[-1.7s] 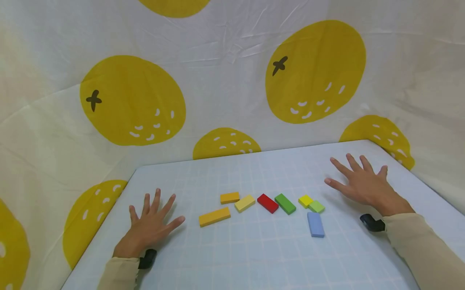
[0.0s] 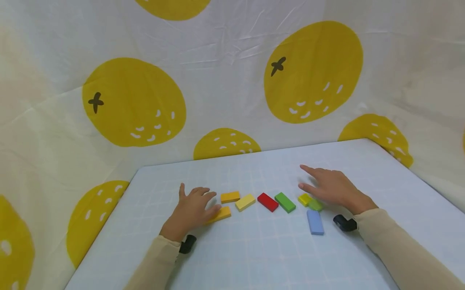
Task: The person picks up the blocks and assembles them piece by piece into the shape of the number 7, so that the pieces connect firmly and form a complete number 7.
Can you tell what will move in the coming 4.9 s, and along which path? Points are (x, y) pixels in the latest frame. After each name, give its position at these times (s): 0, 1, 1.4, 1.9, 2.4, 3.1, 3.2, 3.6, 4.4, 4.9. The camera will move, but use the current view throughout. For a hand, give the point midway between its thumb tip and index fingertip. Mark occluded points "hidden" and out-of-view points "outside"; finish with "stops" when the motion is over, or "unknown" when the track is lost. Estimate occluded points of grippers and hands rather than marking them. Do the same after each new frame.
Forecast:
pale yellow rectangular block: (245, 202) (245, 202) (245, 202) (245, 202) (245, 202) (246, 200) (247, 200) (246, 199) (243, 195) (240, 194)
left hand: (216, 203) (231, 202) (236, 202) (238, 203) (246, 200) (246, 203) (246, 203) (245, 203) (243, 196) (241, 193)
right hand: (302, 178) (290, 179) (280, 180) (272, 185) (268, 193) (266, 199) stops

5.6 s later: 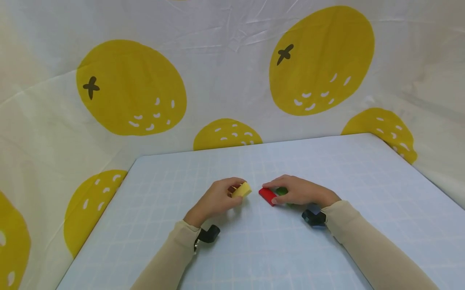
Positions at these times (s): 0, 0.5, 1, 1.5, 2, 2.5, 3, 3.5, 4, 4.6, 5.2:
pale yellow rectangular block: (243, 191) (241, 192) (240, 198) (241, 205) (241, 209) (242, 210) (244, 212) (245, 214) (246, 214) (247, 216) (248, 217)
left hand: (244, 192) (243, 191) (243, 199) (244, 205) (244, 208) (244, 210) (245, 214) (246, 216) (247, 215) (250, 218) (251, 219)

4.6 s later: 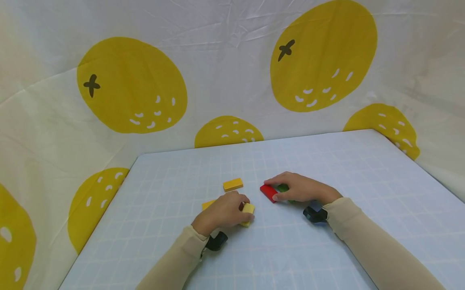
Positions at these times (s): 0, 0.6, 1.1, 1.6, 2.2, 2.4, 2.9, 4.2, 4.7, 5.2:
left hand: (251, 215) (252, 216) (252, 216) (252, 216) (252, 216) (252, 216) (250, 211) (228, 186) stops

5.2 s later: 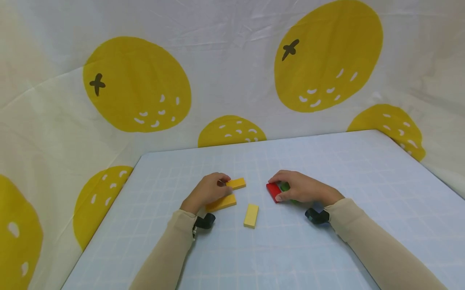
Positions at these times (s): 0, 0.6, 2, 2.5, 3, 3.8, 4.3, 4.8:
red rectangular block: (275, 192) (276, 192) (277, 193) (276, 186) (273, 180) (265, 183) (259, 186) (256, 191)
right hand: (272, 193) (273, 193) (275, 186) (274, 179) (271, 172) (264, 176) (258, 179) (255, 184)

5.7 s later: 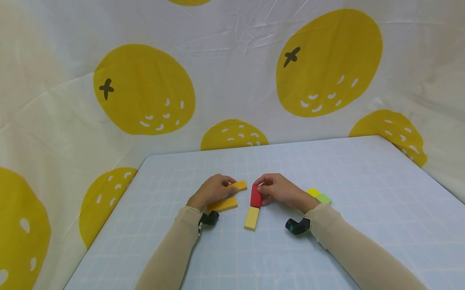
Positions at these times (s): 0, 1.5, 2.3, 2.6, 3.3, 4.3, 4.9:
right hand: (255, 189) (257, 191) (254, 198) (255, 199) stops

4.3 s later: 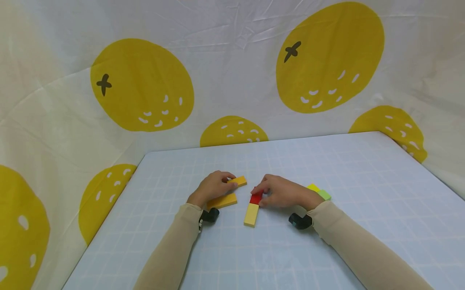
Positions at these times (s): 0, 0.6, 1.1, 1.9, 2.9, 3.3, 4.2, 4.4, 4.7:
right hand: (254, 202) (255, 199) (254, 197) (253, 197) (253, 198) (256, 192) (273, 177) (277, 175) (291, 172)

